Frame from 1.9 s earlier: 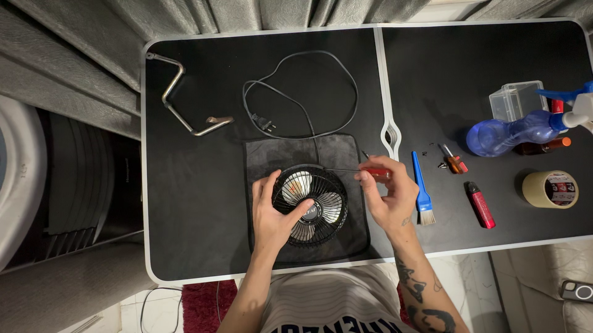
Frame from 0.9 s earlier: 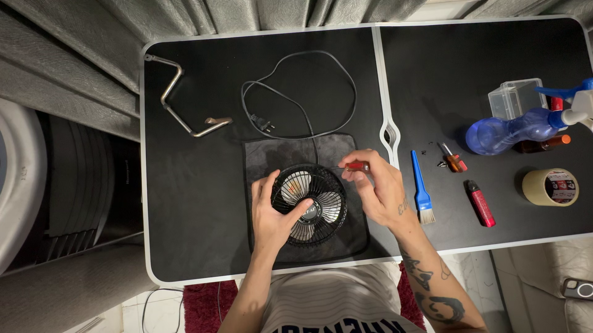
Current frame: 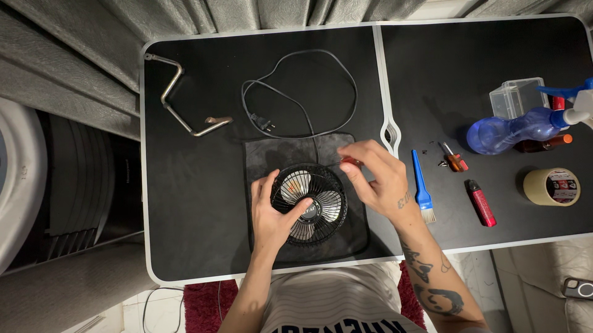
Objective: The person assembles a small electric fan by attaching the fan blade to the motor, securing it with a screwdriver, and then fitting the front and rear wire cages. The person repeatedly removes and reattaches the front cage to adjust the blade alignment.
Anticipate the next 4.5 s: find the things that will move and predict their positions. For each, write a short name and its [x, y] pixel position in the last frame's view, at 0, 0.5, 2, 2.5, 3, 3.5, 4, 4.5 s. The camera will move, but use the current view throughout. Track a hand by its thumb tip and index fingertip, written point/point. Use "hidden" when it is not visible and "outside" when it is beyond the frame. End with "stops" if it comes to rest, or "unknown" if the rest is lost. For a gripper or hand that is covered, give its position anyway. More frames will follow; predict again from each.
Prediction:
red-handled long screwdriver: [343, 162] [347, 156] [364, 160] [377, 168] [377, 186] [364, 206] [356, 224] [350, 217]
black front wire fan cage: [310, 208] [309, 208] [308, 207] [301, 212] [297, 216] [287, 224] [243, 225] [244, 222]
right hand: [340, 164]/[342, 150] [344, 157]/[350, 141] [378, 155]/[386, 141] [414, 164]/[402, 165] [416, 169]/[400, 170] [362, 182]/[358, 174] [341, 198]/[335, 179] [337, 205]/[326, 186]

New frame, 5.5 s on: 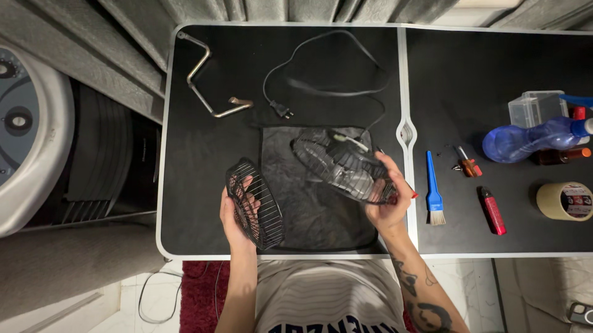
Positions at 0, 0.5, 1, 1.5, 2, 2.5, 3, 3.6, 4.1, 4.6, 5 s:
red-handled long screwdriver: [389, 202] [393, 177] [419, 183] [396, 197] [366, 207] [369, 180] [331, 117] [320, 121] [322, 120] [358, 168] [355, 189]
black front wire fan cage: [255, 204] [254, 203] [278, 197] [286, 201] [272, 201] [308, 187] [310, 185] [311, 185] [307, 185] [305, 172] [305, 172]
fan body with white blades, rear cage and cord: [345, 165] [363, 148] [429, 124] [369, 157] [325, 177] [313, 174] [311, 165] stops
left hand: [226, 197]/[236, 177] [224, 195]/[235, 177] [254, 191]/[242, 173] [272, 194]/[260, 174] [254, 192]/[241, 172] [295, 177]/[285, 153] [297, 173]/[287, 151] [300, 174]/[289, 151] [293, 170]/[283, 150] [308, 181]/[305, 162] [329, 196]/[329, 188]
right hand: [379, 177]/[392, 167] [390, 164]/[402, 145] [433, 160]/[440, 153] [396, 180]/[395, 159] [358, 190]/[351, 174] [352, 178]/[345, 170] [318, 123]/[320, 117] [308, 126]/[307, 121] [314, 122]/[315, 118] [329, 174]/[333, 162] [333, 195]/[335, 178]

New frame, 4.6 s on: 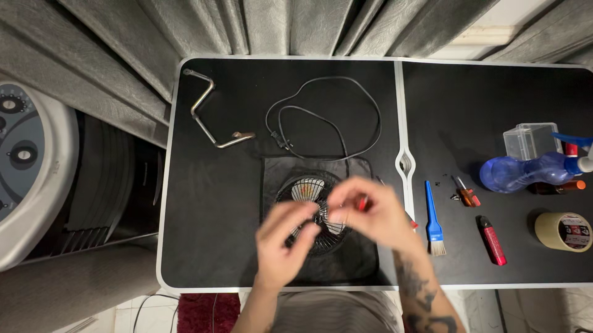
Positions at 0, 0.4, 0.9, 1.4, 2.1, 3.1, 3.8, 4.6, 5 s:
red-handled long screwdriver: [361, 207] [359, 227] [409, 217] [431, 215] [437, 214] [371, 250] [362, 244] [367, 240] [371, 226]
tiny screw: hidden hidden [353, 232] [375, 227] [381, 225] [328, 245] [325, 235] [326, 230] [323, 228]
left hand: [312, 222]/[308, 203] [333, 236]/[333, 229] [346, 229]/[350, 219] [370, 231]/[368, 223] [376, 230]/[379, 222] [322, 245]/[326, 240] [319, 234]/[320, 231] [324, 231]/[322, 226] [319, 230]/[319, 227]
right hand: [333, 214]/[336, 201] [337, 233]/[338, 215] [469, 201]/[453, 206] [494, 203]/[479, 208] [499, 204]/[486, 209] [376, 255]/[365, 244] [368, 253]/[352, 238] [378, 246]/[362, 231] [396, 225]/[383, 217]

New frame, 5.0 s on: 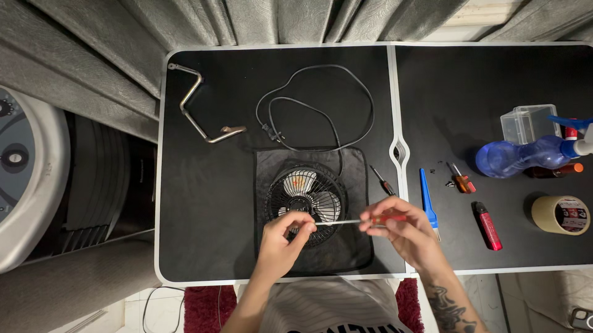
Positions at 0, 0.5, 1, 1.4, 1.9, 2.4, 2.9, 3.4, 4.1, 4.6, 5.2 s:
red-handled long screwdriver: [363, 221] [367, 203] [363, 201] [374, 193] [378, 180] [366, 172] [359, 172] [357, 174] [363, 191] [377, 192] [384, 194]
black front wire fan cage: [301, 203] [301, 203] [301, 203] [301, 203] [306, 201] [312, 207] [306, 210] [304, 209] [312, 216] stops
fan body with white blades, rear cage and cord: [307, 197] [307, 197] [307, 197] [307, 197] [309, 196] [314, 201] [310, 202] [308, 202] [313, 208] [320, 208] [318, 206]
tiny screw: [315, 224] [319, 209] [318, 207] [336, 192] [351, 167] [342, 161] [336, 163] [334, 166] [347, 182] [355, 183] [362, 185]
left hand: [311, 226]/[311, 222] [317, 212]/[318, 205] [310, 210]/[312, 196] [295, 199]/[282, 169] [301, 198]/[285, 164] [310, 205]/[289, 170] [296, 194]/[283, 170] [293, 193]/[279, 177] [309, 206]/[291, 177] [315, 207]/[294, 176] [309, 212]/[292, 178]
right hand: [388, 220]/[376, 212] [395, 203]/[385, 195] [392, 199]/[381, 193] [402, 194]/[388, 189] [398, 185]/[389, 181] [385, 176]/[376, 172] [379, 176]/[369, 171] [378, 176]/[366, 172] [380, 193]/[370, 190] [398, 197]/[389, 193] [407, 199]/[397, 195]

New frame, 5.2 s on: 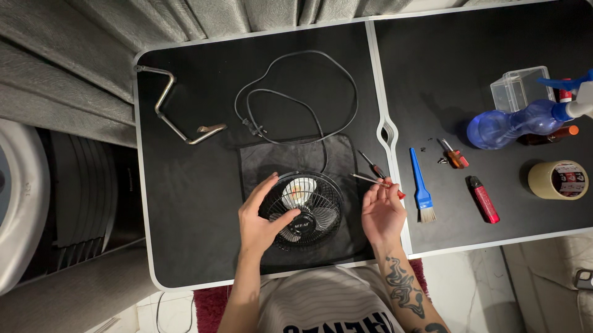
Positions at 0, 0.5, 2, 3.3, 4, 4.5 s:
red-handled long screwdriver: [375, 182] [369, 180] [353, 175] [365, 178] [367, 197] [356, 198]
tiny screw: [352, 175] [342, 172] [323, 170] [324, 169] hidden hidden
right hand: [398, 186]/[389, 182] [391, 183]/[381, 179] [379, 178]/[367, 174] [392, 182]/[384, 176] [380, 205]/[386, 196] [358, 205]/[370, 198]

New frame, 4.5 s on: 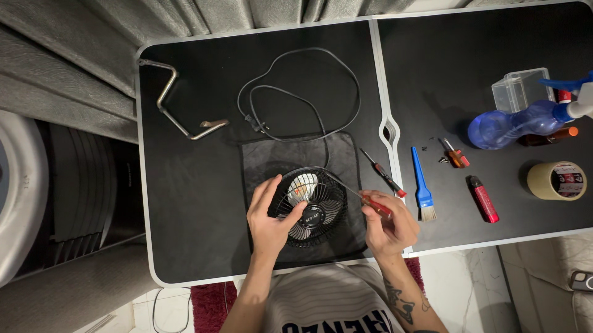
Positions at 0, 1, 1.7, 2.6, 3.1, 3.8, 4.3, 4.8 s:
right hand: [362, 203]/[374, 196] [359, 204]/[371, 194] [366, 200]/[378, 191] [366, 203]/[379, 198] [371, 199]/[380, 196] [374, 197]/[380, 190] [372, 187]/[376, 184] [366, 198]/[367, 186]

